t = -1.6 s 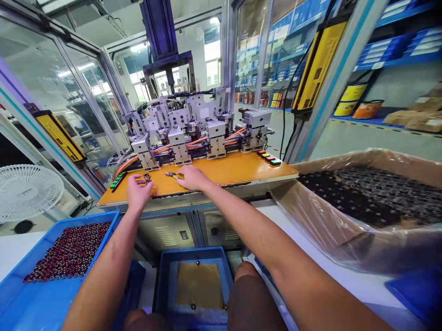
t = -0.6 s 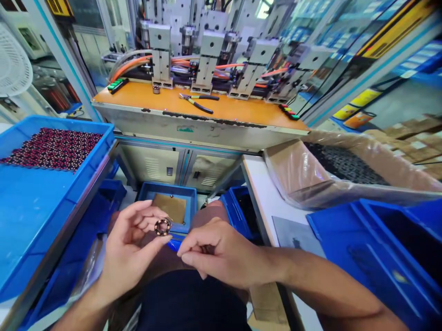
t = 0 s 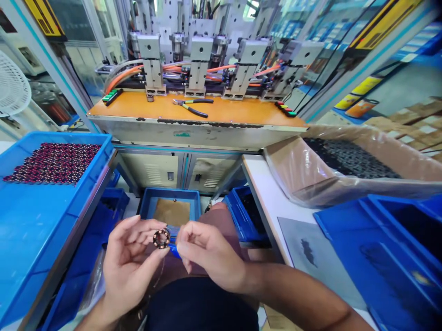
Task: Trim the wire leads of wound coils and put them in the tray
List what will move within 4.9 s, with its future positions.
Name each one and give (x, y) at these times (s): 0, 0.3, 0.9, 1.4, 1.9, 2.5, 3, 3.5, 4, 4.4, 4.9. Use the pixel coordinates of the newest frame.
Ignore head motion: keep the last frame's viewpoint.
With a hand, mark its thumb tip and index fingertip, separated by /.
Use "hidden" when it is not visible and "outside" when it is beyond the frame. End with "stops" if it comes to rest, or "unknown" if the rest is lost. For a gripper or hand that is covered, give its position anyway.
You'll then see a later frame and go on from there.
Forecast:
copper-wound coil: (162, 239) (172, 240) (170, 240) (173, 250) (183, 258) (177, 256) (175, 259) (174, 259) (175, 263) (178, 252) (177, 237)
left hand: (162, 246)/(139, 216) (165, 252)/(154, 220) (173, 252)/(168, 233) (175, 259)/(175, 243) (187, 273)/(190, 252) (178, 270)/(178, 250) (175, 275)/(177, 246) (180, 279)/(180, 251) (175, 283)/(181, 256) (184, 265)/(181, 240) (177, 262)/(174, 241)
right hand: (172, 244)/(182, 249) (176, 238)/(185, 239) (183, 245)/(191, 250) (185, 240)/(195, 244) (188, 263)/(178, 238) (185, 248)/(190, 250) (186, 253)/(189, 264) (192, 267)/(194, 266) (186, 269)/(185, 262) (189, 249)/(187, 252) (191, 236)/(189, 242)

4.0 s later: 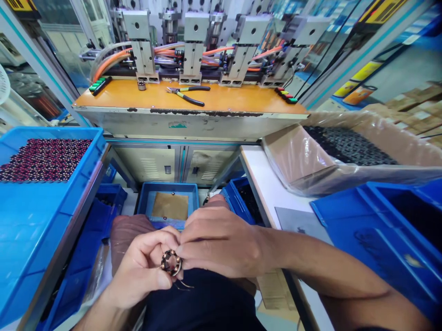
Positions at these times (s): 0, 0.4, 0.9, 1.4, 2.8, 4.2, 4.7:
copper-wound coil: (171, 263) (174, 250) (173, 235) (176, 244) (172, 230) (177, 217) (176, 224)
left hand: (171, 284)/(177, 254) (181, 263)/(177, 238) (174, 261)/(170, 240) (174, 252)/(180, 246) (173, 244)/(169, 231) (175, 238)/(167, 212) (175, 236)/(176, 219)
right hand: (182, 269)/(182, 261) (185, 248)/(184, 251) (187, 234)/(185, 239) (189, 249)/(188, 252) (188, 230)/(188, 239) (186, 223)/(181, 214) (185, 235)/(182, 237)

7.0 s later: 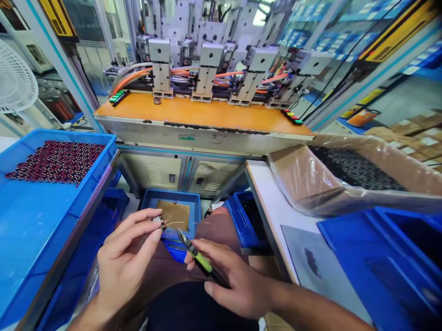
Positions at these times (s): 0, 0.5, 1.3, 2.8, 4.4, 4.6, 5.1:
copper-wound coil: (160, 222) (161, 230) (163, 231) (159, 239) (64, 195) (67, 192) (72, 184)
yellow-and-black cutting pliers: (200, 258) (194, 260) (194, 253) (194, 260) (194, 116) (192, 114) (189, 107)
left hand: (155, 235)/(160, 227) (157, 242)/(162, 233) (158, 240)/(165, 233) (155, 254)/(147, 242) (74, 198)/(70, 192) (76, 166)/(67, 155) (161, 101)/(151, 87)
right hand: (207, 287)/(188, 244) (200, 287)/(182, 246) (196, 281)/(178, 256) (205, 290)/(191, 282) (189, 118)/(195, 117) (191, 117)/(192, 114) (189, 110)/(189, 106)

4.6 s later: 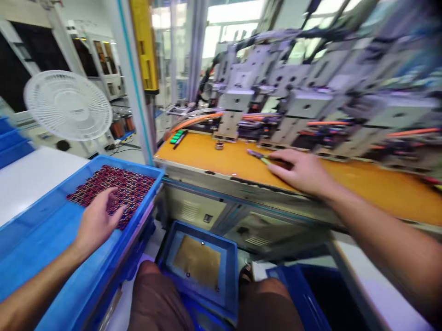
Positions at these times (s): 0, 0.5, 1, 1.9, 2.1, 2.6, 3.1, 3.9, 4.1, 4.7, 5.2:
copper-wound coil: (220, 145) (220, 139) (244, 251) outside outside outside outside outside outside outside outside
yellow-and-black cutting pliers: (268, 160) (267, 153) (281, 155) stops
left hand: (131, 205)/(125, 190) (229, 142)/(220, 126) (268, 270)/(245, 228) unknown
right hand: (269, 166)/(267, 160) (270, 159)/(268, 152) (304, 202)/(295, 173) unknown

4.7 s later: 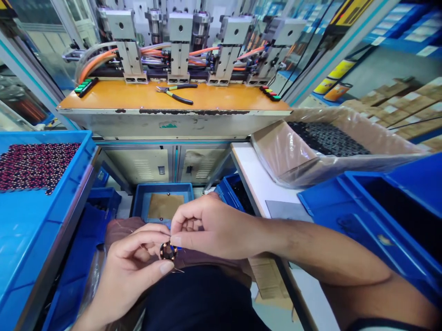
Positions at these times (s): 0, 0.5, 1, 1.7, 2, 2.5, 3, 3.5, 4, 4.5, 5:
copper-wound coil: (168, 251) (167, 253) (163, 261) (160, 268) (160, 264) (163, 249) (162, 248) (162, 235) (163, 242) (164, 250) (161, 242)
left hand: (172, 261)/(171, 242) (171, 266)/(169, 240) (168, 283)/(167, 247) (158, 293)/(168, 255) (162, 288)/(169, 251) (168, 265)/(170, 235) (150, 281)/(142, 263) (164, 254)/(160, 238) (161, 248)/(169, 238) (150, 240)/(174, 242) (145, 260)/(140, 240)
right hand: (173, 240)/(175, 244) (177, 240)/(178, 252) (174, 252)/(178, 263) (177, 271)/(170, 263) (174, 267)/(172, 262) (174, 250)/(173, 253) (176, 241)/(173, 246) (175, 238)/(173, 242) (173, 247)/(172, 250) (174, 243)/(171, 250) (174, 232)/(174, 240)

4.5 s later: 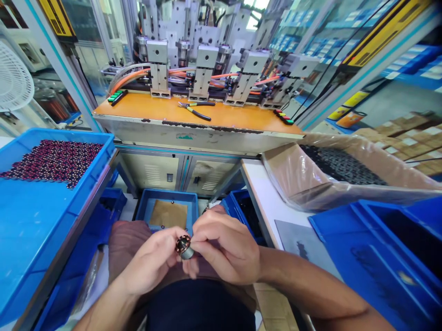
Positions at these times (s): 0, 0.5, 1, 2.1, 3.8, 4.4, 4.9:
copper-wound coil: (184, 247) (184, 239) (184, 230) (183, 228) hidden hidden (134, 205)
left hand: (172, 236)/(191, 243) (169, 253)/(163, 235) (184, 236)/(187, 229) (166, 224)/(168, 216) unknown
right hand: (196, 241)/(194, 248) (196, 232)/(195, 239) (197, 232)/(198, 239) (183, 240)/(180, 229) unknown

